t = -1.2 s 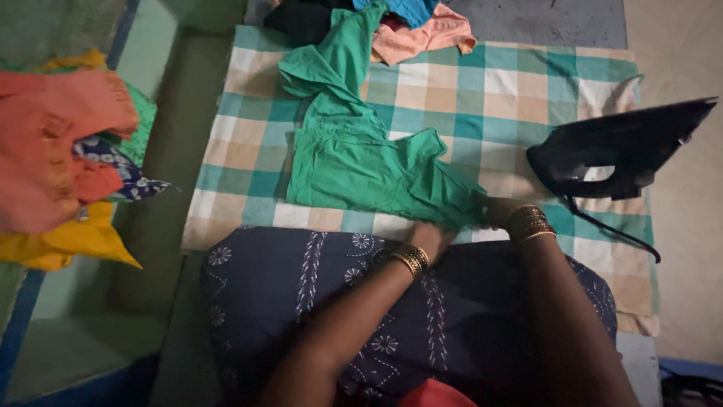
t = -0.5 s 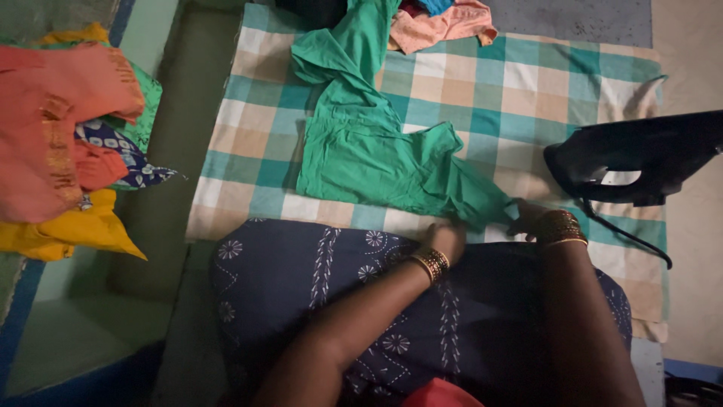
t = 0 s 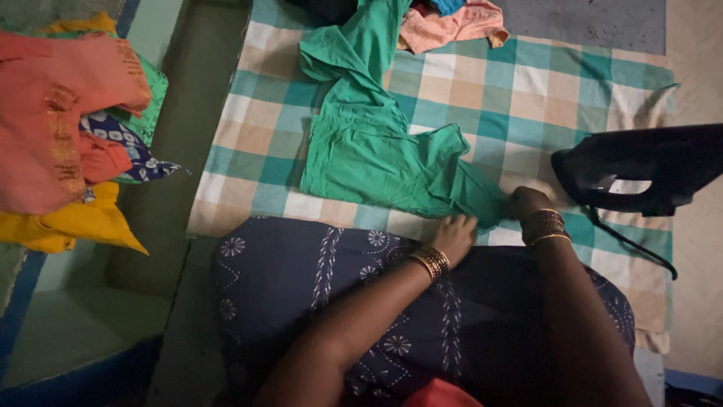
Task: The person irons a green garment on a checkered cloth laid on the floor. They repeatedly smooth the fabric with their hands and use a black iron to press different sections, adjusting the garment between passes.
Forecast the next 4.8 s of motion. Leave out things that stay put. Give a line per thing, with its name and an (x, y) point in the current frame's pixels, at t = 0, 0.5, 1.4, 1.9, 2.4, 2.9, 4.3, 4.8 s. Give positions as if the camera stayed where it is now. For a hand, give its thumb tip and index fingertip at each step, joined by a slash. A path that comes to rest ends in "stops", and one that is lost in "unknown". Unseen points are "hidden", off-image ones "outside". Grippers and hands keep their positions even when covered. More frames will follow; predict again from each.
green blouse: (378, 141) (377, 139) (373, 138) (372, 137) (371, 145) (363, 127) (378, 132) (375, 133)
left hand: (466, 239)/(466, 234) (462, 243)/(460, 237) (442, 206)/(445, 194) (461, 217)/(449, 184) (448, 170)/(449, 154) (434, 103)/(436, 103) (479, 200)/(475, 199) (471, 190)/(468, 187)
right hand: (504, 207)/(512, 211) (520, 190)/(528, 190) (481, 226)/(473, 215) (484, 241)/(489, 244) (495, 217)/(503, 219) (499, 192)/(508, 183) (500, 181)/(503, 183) (501, 182)/(503, 183)

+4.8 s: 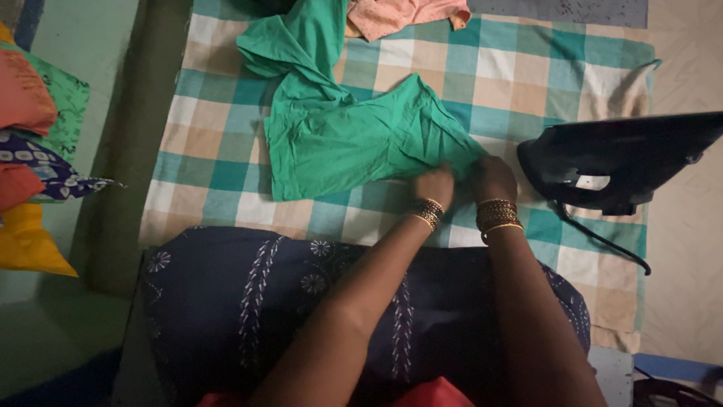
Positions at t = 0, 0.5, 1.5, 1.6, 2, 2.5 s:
left hand: (446, 177)/(444, 174) (441, 191)/(442, 184) (397, 195)/(398, 186) (371, 190)/(375, 176) (351, 178)/(355, 177) (370, 188)/(379, 180)
right hand: (474, 170)/(476, 170) (469, 174)/(471, 170) (440, 209)/(469, 156) (437, 205)/(472, 155) (452, 193)/(469, 158) (446, 200)/(470, 159)

